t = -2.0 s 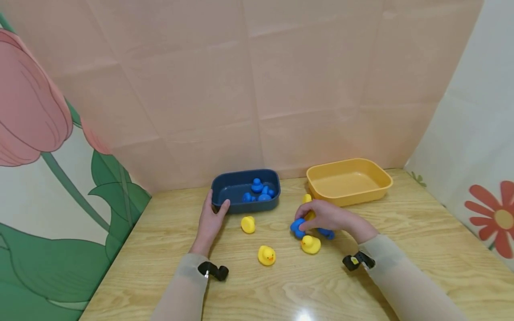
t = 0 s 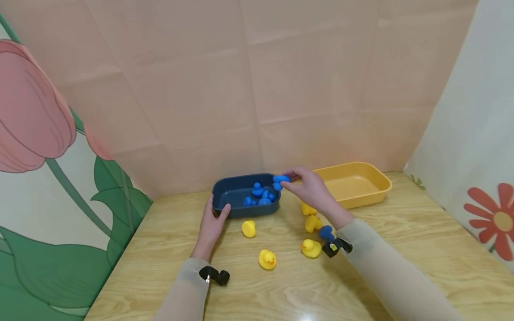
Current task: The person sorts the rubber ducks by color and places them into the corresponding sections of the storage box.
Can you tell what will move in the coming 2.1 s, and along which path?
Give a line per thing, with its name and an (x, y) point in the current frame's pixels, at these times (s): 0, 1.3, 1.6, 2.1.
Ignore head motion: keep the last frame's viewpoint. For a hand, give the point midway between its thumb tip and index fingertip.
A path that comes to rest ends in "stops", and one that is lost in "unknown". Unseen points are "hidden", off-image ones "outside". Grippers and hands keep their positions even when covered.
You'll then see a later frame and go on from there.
blue rubber duck: (279, 182) (268, 181) (267, 182) (264, 189)
right hand: (290, 181) (279, 181) stops

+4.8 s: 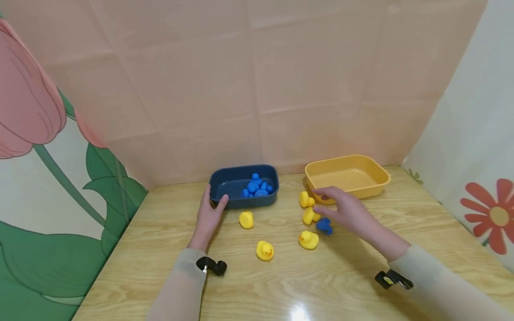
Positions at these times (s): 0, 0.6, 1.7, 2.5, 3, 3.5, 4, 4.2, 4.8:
blue rubber duck: (324, 226) (324, 226) (324, 226) (325, 225) (318, 209) (303, 194) (287, 182) (281, 179) (271, 177)
right hand: (324, 201) (330, 215) (332, 227) (332, 227) (328, 211) (312, 197) (296, 184) (289, 181) (280, 177)

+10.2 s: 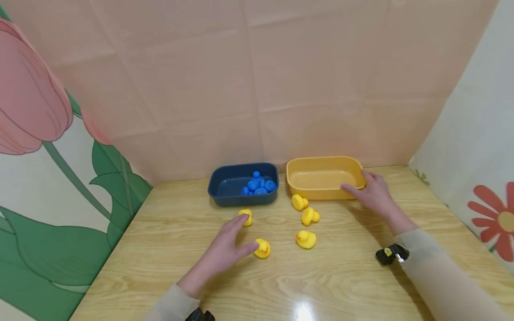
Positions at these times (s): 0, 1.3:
left hand: (263, 229) (272, 248)

